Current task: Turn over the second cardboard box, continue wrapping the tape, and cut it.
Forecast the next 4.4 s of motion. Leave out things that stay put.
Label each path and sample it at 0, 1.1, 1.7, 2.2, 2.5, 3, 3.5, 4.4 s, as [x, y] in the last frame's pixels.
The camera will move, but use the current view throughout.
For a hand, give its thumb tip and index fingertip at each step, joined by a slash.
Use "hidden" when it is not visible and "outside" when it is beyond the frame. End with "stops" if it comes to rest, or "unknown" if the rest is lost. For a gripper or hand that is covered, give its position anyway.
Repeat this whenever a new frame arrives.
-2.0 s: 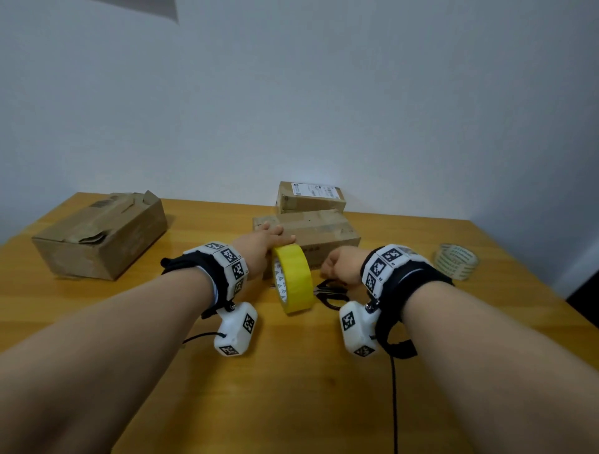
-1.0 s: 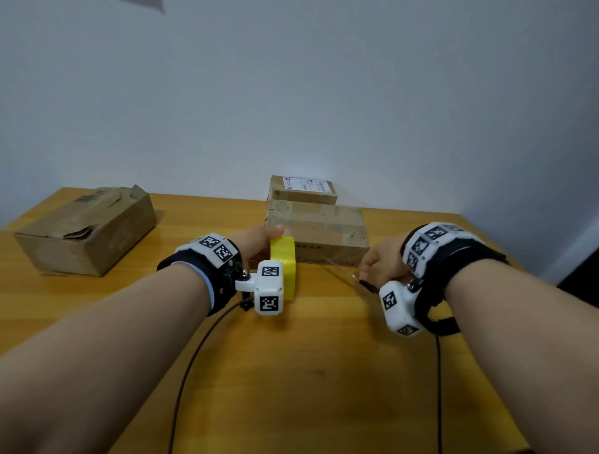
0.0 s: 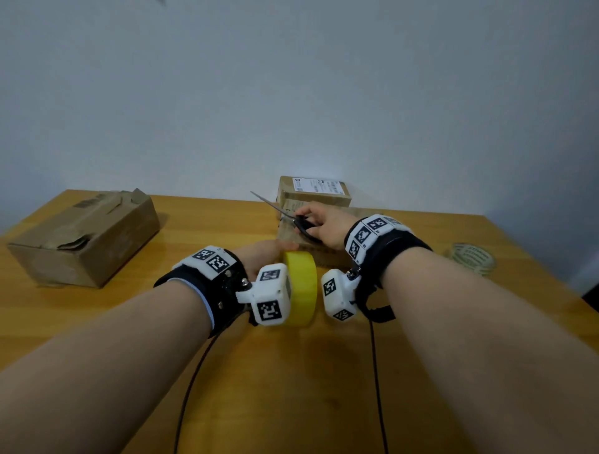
yellow tape roll: [299, 287] [297, 286] [290, 298] [287, 303] [273, 283] [271, 296] [281, 305] [311, 298]
black-handled scissors: [293, 217] [344, 261] [329, 260] [331, 295] [294, 298] stops
left hand: [304, 246]/[306, 264] [295, 254]/[301, 259] [297, 266]/[303, 271] [288, 257]/[283, 262] [273, 254]/[279, 248] [270, 261]/[283, 246] [283, 300]/[278, 265] [319, 306]/[299, 269]
right hand: [305, 230]/[293, 217] [342, 265]/[336, 268] [338, 267]/[332, 262] [337, 294]/[338, 283] [314, 273]/[311, 271] [272, 271]/[267, 252] [276, 265]/[280, 267] [319, 275]/[320, 278]

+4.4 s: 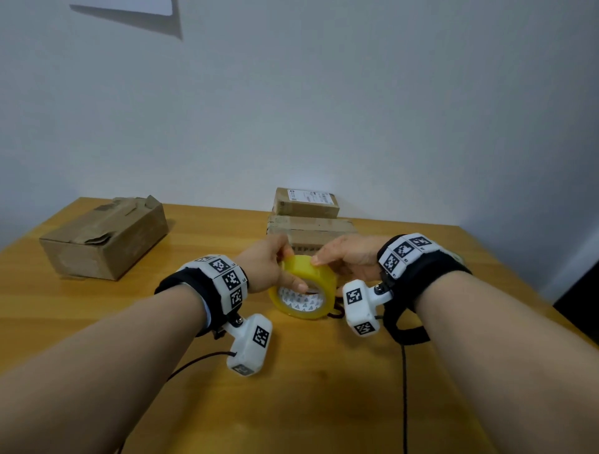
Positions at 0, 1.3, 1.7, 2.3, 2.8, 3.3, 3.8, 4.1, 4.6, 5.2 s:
yellow tape roll: [303, 286] hidden [373, 276] [371, 282] [368, 287] [369, 275] [334, 254] [324, 247] [317, 243] [321, 242]
cardboard box with printed lettering: [311, 235] [308, 237] [283, 241] [279, 247] [286, 247] [288, 248] [270, 240] stops
left hand: [309, 290]/[293, 261] [287, 247]/[293, 223] [248, 258]/[242, 216] [243, 254]/[243, 222] [248, 246]/[253, 202] [274, 253]/[294, 225] [296, 253]/[320, 242] [270, 256]/[296, 237] [268, 239]/[272, 236] [251, 240]/[261, 245]
right hand: [310, 267]/[311, 270] [283, 249]/[297, 239] [254, 253]/[251, 229] [306, 226]/[311, 230] [380, 283]/[370, 284] [375, 275]/[372, 273] [355, 234]/[340, 235] [349, 224]/[341, 227] [325, 202]/[314, 219] [326, 205]/[324, 219]

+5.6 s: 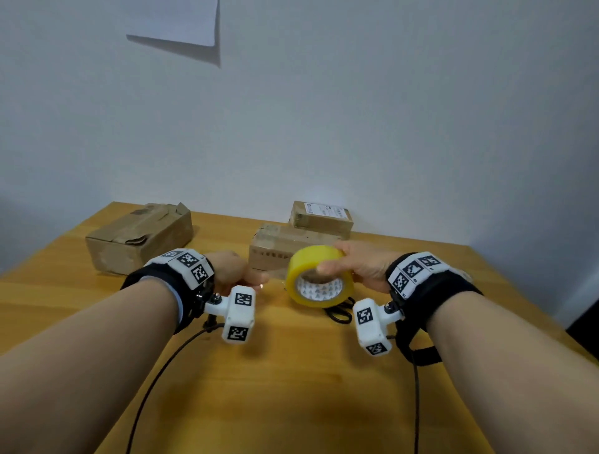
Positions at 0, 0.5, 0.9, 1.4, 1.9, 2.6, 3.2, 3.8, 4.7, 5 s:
yellow tape roll: [319, 277] [294, 206] [315, 220] [320, 227] [318, 229] [318, 229] [319, 229] [306, 221] [334, 244] [338, 251]
cardboard box with printed lettering: [287, 250] [287, 250] [287, 250] [287, 250] [287, 250] [287, 250] [287, 250] [292, 248] [301, 250] [302, 249]
left hand: [268, 282]/[257, 290] [234, 207]/[233, 210] [237, 229]/[234, 231] [235, 232]/[237, 231] [235, 236]/[239, 238] [244, 239]/[244, 242] [242, 235]/[247, 231] [269, 225]/[258, 208] [275, 222]/[282, 215] [277, 222]/[283, 215]
right hand: [313, 273]/[313, 265] [300, 206]/[297, 190] [305, 213]/[303, 199] [314, 218]/[306, 209] [308, 220]/[303, 210] [311, 220]/[305, 210] [310, 220]/[305, 211] [300, 217]/[303, 216] [317, 203]/[328, 225] [314, 210]/[327, 221]

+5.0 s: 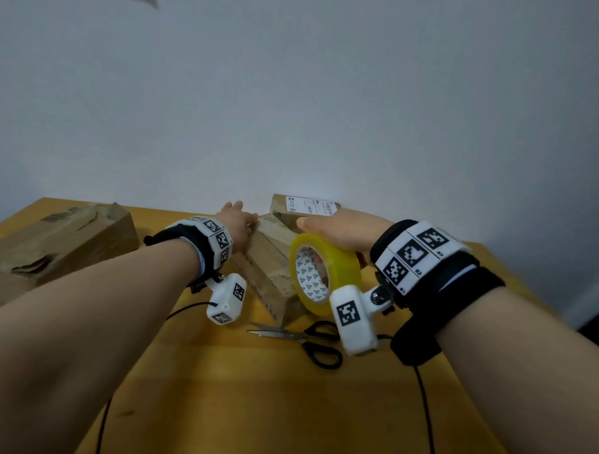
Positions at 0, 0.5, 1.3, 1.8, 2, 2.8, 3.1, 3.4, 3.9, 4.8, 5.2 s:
yellow tape roll: [323, 272] [323, 271] [345, 338] [341, 335] [337, 333] [304, 335] [297, 325] [296, 315] [252, 199] [228, 78] [229, 144]
cardboard box with printed lettering: [275, 267] [276, 270] [282, 272] [281, 272] [283, 275] [252, 266] [237, 261] [232, 256] [208, 245] [204, 206] [196, 264]
left hand: [245, 227]/[255, 215] [275, 252]/[266, 217] [278, 272]/[267, 224] [280, 267]/[288, 249] [282, 269]/[295, 265] [264, 301]/[275, 257] [258, 291]/[265, 249] [256, 276]/[266, 240] [211, 207]/[234, 207] [224, 196]/[203, 76] [246, 227]/[189, 117]
right hand: [288, 217]/[309, 227] [298, 218]/[318, 225] [322, 283]/[338, 291] [327, 291]/[328, 290] [326, 292]/[329, 295] [294, 280]/[309, 289] [279, 274]/[302, 287] [268, 259]/[295, 276] [252, 136]/[259, 166] [223, 28]/[249, 18] [226, 109]/[248, 93]

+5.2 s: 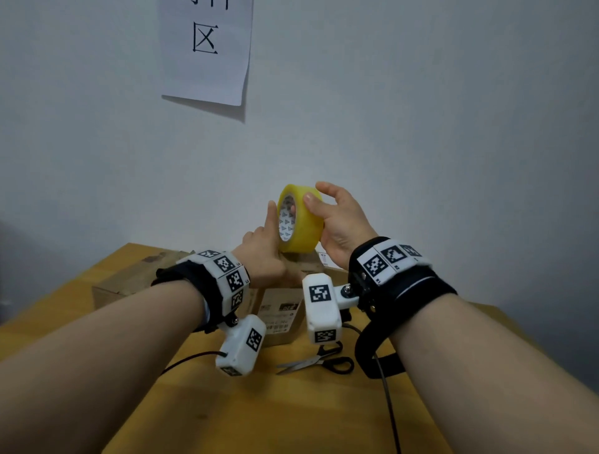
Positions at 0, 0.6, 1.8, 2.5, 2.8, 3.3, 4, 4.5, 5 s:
yellow tape roll: [299, 218] [300, 238] [309, 340] [307, 342] [295, 340] [317, 304] [281, 287] [300, 325] [309, 374]
cardboard box with printed lettering: [281, 295] [261, 285] [269, 279] [274, 282] [271, 281] [278, 290] [266, 330] [263, 328] [263, 325]
left hand: [309, 273]/[272, 199] [277, 252]/[243, 200] [284, 251]/[271, 239] [278, 259]/[277, 241] [289, 262]/[275, 241] [282, 229]/[263, 231] [257, 316]/[254, 256] [259, 320]/[262, 277] [264, 314]/[261, 289]
right hand: [302, 199]/[313, 187] [301, 197]/[310, 188] [304, 298]/[292, 270] [296, 287]/[284, 262] [288, 290]/[278, 269] [290, 265]/[293, 232] [270, 261]/[280, 259] [283, 274]/[291, 283] [289, 324]/[296, 331]

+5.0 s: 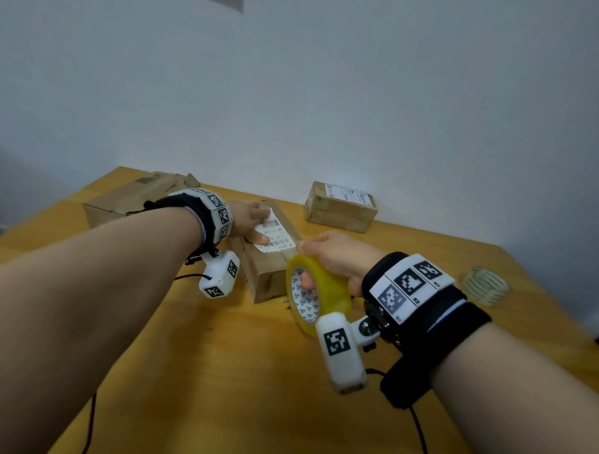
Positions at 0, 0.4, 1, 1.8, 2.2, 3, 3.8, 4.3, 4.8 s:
yellow tape roll: [315, 294] [312, 305] [314, 308] [316, 178] [298, 154] [303, 220] [270, 217] [281, 223] [280, 208]
black-handled scissors: [305, 291] [305, 291] [305, 291] [305, 291] [305, 291] [305, 291] hidden hidden [353, 294]
cardboard box with printed lettering: [267, 250] [268, 249] [267, 249] [273, 231] [258, 227] [264, 222] [276, 261] [278, 269] [296, 246]
left hand: [268, 239]/[265, 215] [268, 238]/[274, 221] [276, 286]/[291, 239] [270, 193]/[295, 190] [277, 238]/[282, 157] [271, 180]/[259, 143] [238, 230]/[234, 235] [246, 267]/[241, 247] [278, 267]/[267, 269]
right hand: [296, 246]/[303, 253] [293, 268]/[306, 254] [296, 268]/[307, 257] [328, 134]/[337, 123] [304, 91]/[309, 105] [296, 166]/[300, 175] [272, 221]/[282, 188] [294, 229]/[300, 191] [355, 271]/[350, 260]

